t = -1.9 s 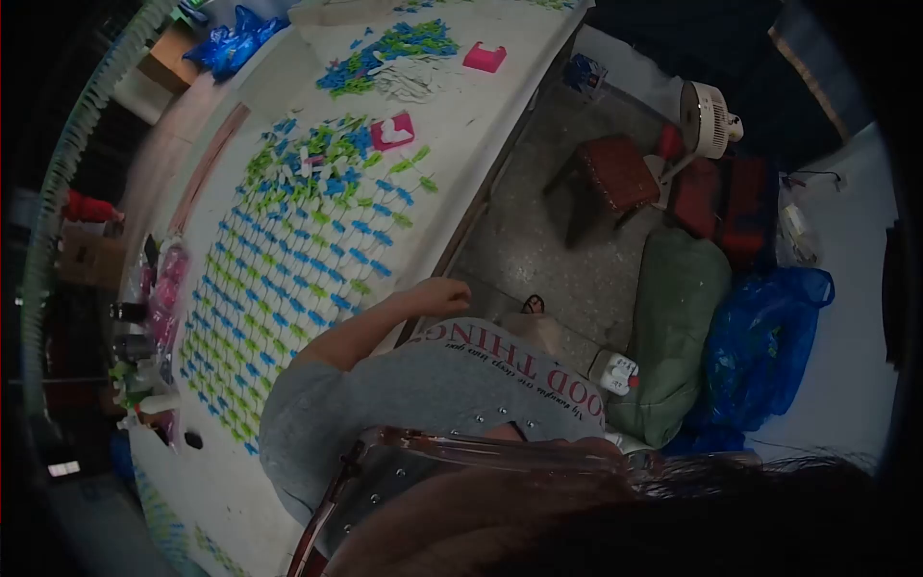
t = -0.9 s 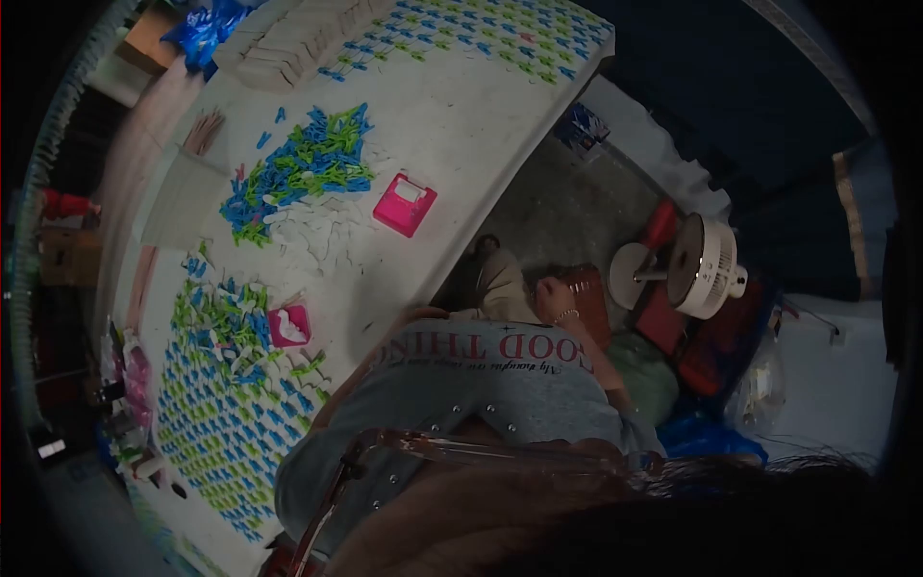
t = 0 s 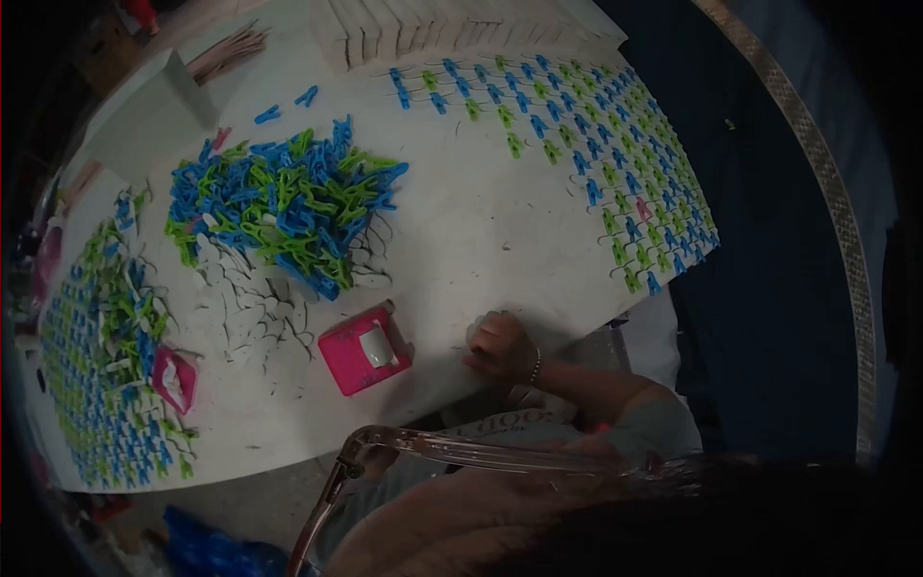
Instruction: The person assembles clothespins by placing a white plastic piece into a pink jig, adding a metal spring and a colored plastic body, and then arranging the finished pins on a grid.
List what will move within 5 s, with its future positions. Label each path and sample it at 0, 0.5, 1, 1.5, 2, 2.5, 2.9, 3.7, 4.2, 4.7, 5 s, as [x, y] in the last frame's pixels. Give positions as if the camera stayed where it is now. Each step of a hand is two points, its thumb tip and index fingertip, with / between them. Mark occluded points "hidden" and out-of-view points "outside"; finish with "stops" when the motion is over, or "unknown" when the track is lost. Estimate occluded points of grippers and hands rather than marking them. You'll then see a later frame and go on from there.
pink roller jig: [365, 349] [365, 349] [365, 349] [365, 349] [365, 349] [365, 349] [365, 349] [367, 373] [363, 379] [354, 440] [354, 440]
white flat piece: hidden hidden hidden hidden hidden hidden hidden [292, 356] [292, 374] [344, 375] [354, 363]
left hand: [416, 334]/[417, 326] [385, 359]/[387, 352] [367, 424]/[367, 417] [381, 479]/[378, 472] [302, 414]/[302, 412] [311, 415]/[304, 416] [315, 420]/[309, 416] [304, 356]/[287, 362] [274, 384]/[275, 379] [323, 376]/[318, 365] [337, 367]/[334, 357]
right hand: [467, 360]/[481, 351] [473, 358]/[482, 352] [475, 340]/[484, 335] [498, 179]/[512, 162] [501, 172]/[520, 155] [503, 188]/[521, 168] [431, 329]/[433, 264] [394, 383]/[381, 313] [394, 377]/[381, 315] [374, 378]/[366, 367] [374, 361]/[368, 351]

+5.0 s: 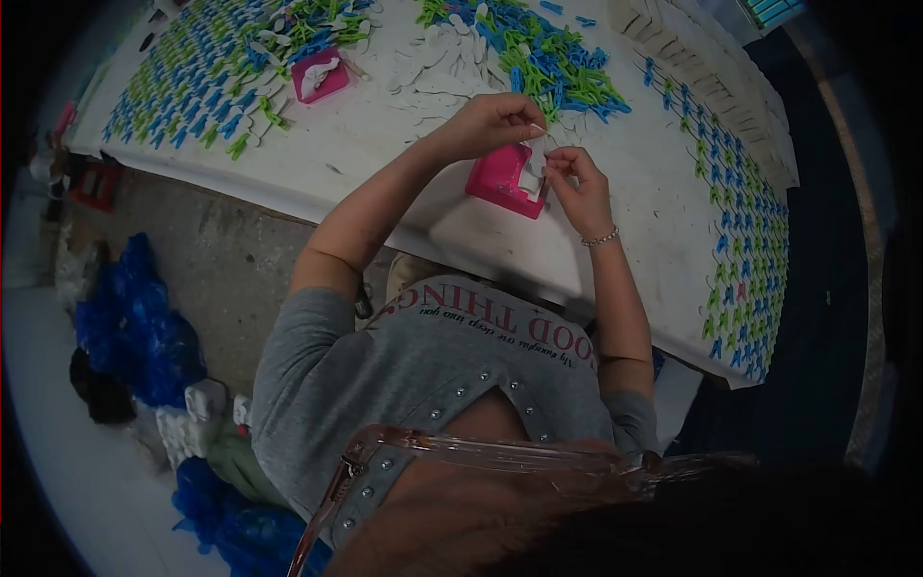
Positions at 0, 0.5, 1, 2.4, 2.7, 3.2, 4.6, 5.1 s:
white flat piece: [539, 151] [546, 163] [531, 157] [539, 152] [532, 169] [543, 176] [538, 151] [543, 161]
left hand: [537, 134]/[539, 128] [545, 152]/[546, 145] [527, 143]/[527, 136] [527, 157]/[537, 134] [517, 166]/[525, 150] [521, 176]/[527, 163] [523, 181]/[527, 150] [527, 188]/[530, 156]
right hand: [546, 170]/[549, 160] [556, 177]/[557, 168] [542, 170]/[545, 160] [532, 173]/[544, 147] [547, 183]/[550, 162] [559, 190]/[560, 168] [581, 196]/[595, 193] [575, 189]/[575, 182]

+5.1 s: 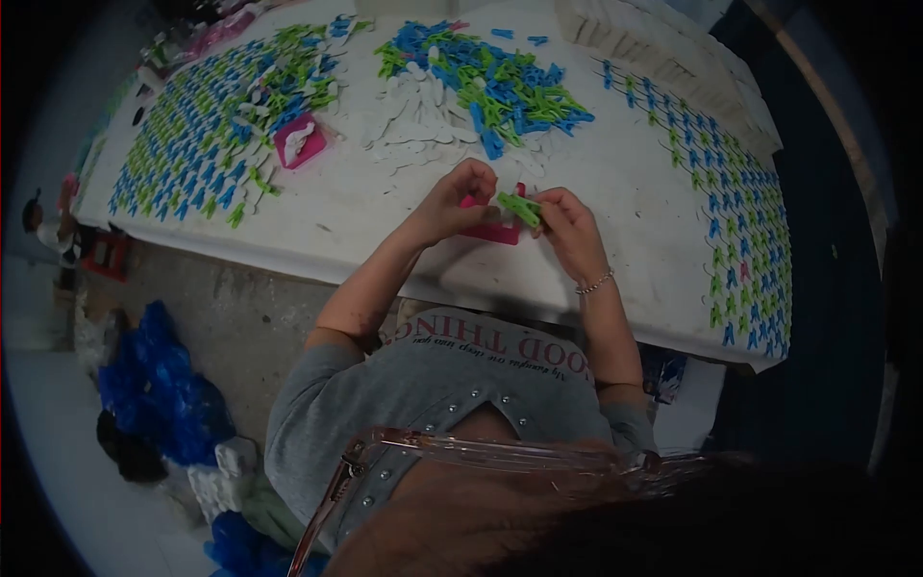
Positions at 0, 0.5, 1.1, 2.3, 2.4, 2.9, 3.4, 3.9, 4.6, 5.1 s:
white flat piece: [503, 188] [635, 137] [654, 129] hidden hidden hidden hidden hidden hidden hidden
green clothespin: [519, 208] [641, 144] [657, 135] stops
white flat piece: hidden [436, 134] [431, 137] [491, 179] [489, 180] [517, 203] [525, 184] [500, 176] [513, 200] [493, 163]
left hand: [493, 216]/[491, 186] [432, 145]/[428, 128] [430, 144]/[425, 130] [485, 163]/[486, 156] [480, 165]/[480, 159] [482, 194]/[485, 186] [503, 201]/[500, 195] [492, 183]/[497, 162] [489, 203]/[493, 189] [487, 185]/[481, 166]
right hand: [539, 208]/[538, 201] [641, 149]/[643, 151] [658, 131]/[661, 135] [508, 194]/[506, 180] [504, 194]/[503, 182] [527, 210]/[523, 201] [522, 186]/[528, 162] [502, 199]/[507, 178] [534, 208]/[529, 186] [524, 146]/[520, 127]

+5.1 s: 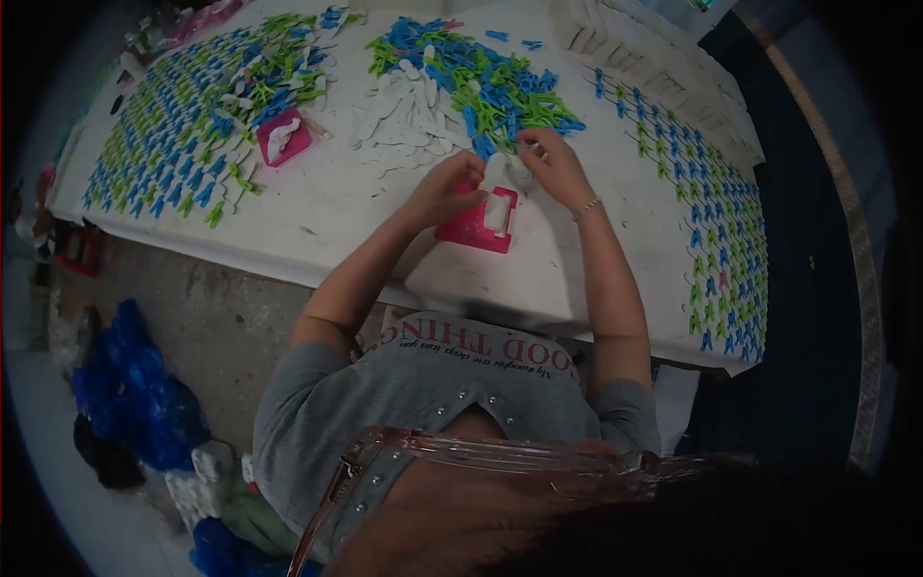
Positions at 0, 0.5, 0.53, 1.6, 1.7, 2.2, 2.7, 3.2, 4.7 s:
white flat piece: [492, 172] [465, 170] [468, 169] [526, 157] [570, 139] hidden hidden hidden hidden
green clothespin: hidden [518, 154] [521, 160] [538, 173] [578, 150] [623, 121] stops
white flat piece: hidden hidden hidden hidden hidden [427, 141] [424, 141] [459, 150] [520, 202]
left hand: [485, 195]/[480, 175] [468, 200]/[459, 173] [470, 200]/[461, 173] [476, 187]/[479, 153] [443, 150]/[436, 124] [429, 146]/[428, 136] [429, 142]/[426, 134] [441, 121]/[447, 117] [492, 209]/[491, 205]
right hand: [523, 155]/[520, 136] [516, 143]/[522, 141] [522, 147]/[527, 143] [556, 178]/[552, 177] [582, 160]/[581, 160] [623, 126]/[623, 128] [602, 135]/[614, 137] [530, 176]/[530, 167] [531, 203]/[532, 185]

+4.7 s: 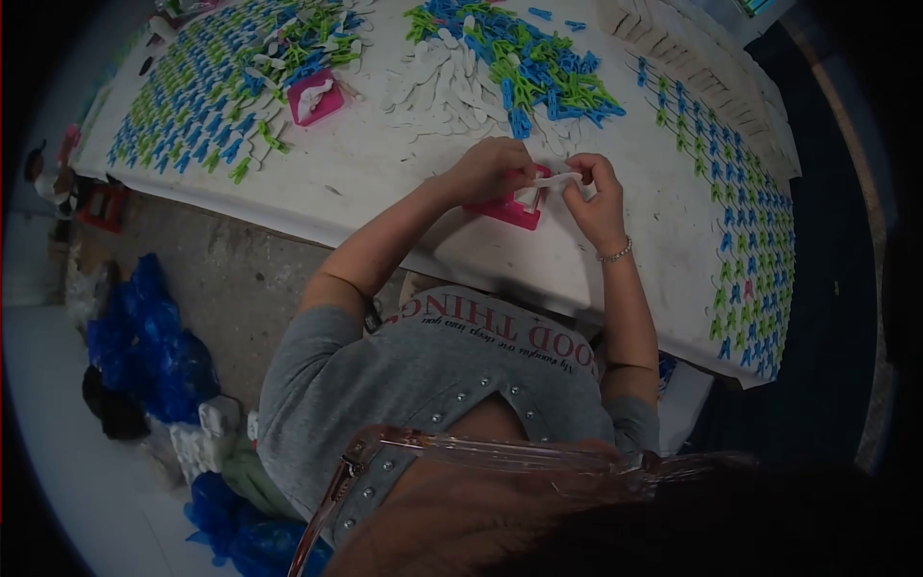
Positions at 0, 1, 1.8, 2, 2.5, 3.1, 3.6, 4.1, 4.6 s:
white flat piece: [555, 179] [531, 183] [525, 145] [493, 142] [504, 136] [524, 160] [636, 113] hidden hidden
blue clothespin: hidden hidden [520, 122] [516, 124] [547, 159] [540, 182] [641, 120] [644, 89] [640, 94]
left hand: [526, 184]/[525, 180] [508, 182]/[517, 164] [508, 173]/[509, 153] [486, 170]/[483, 148] [494, 171]/[492, 141] [507, 191]/[513, 156] [466, 122]/[465, 107] [467, 118]/[466, 106] [474, 128]/[469, 113]
right hand: [567, 181]/[569, 163] [549, 198]/[549, 177] [555, 138]/[557, 129] [521, 124]/[537, 134] [561, 175]/[574, 169] [556, 189]/[560, 176] [641, 124]/[640, 127] [643, 94]/[644, 97] [630, 117]/[636, 120]

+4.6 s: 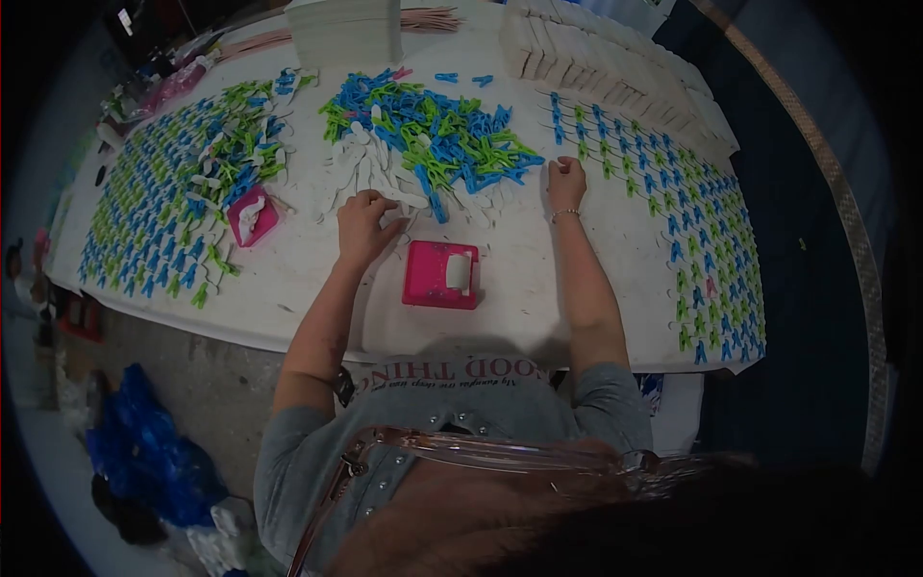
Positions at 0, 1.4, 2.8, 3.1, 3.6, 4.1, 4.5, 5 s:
white flat piece: [395, 216] [453, 248] [475, 244] [454, 255] [458, 270] [488, 258] [425, 251] [433, 242]
blue clothespin: hidden hidden hidden hidden hidden hidden [484, 176] [489, 240]
left hand: [400, 222]/[392, 209] [441, 242]/[446, 226] [455, 268]/[451, 259] [449, 263]/[453, 242] [441, 274]/[441, 256] [467, 272]/[467, 255] [424, 265]/[418, 245] [430, 270]/[425, 245]
right hand: [551, 162]/[558, 162] [468, 263]/[466, 252] [465, 265]/[470, 240] [456, 271]/[457, 249] [480, 276]/[475, 258] [492, 258]/[484, 234] [483, 185]/[479, 178] [506, 250]/[516, 229]

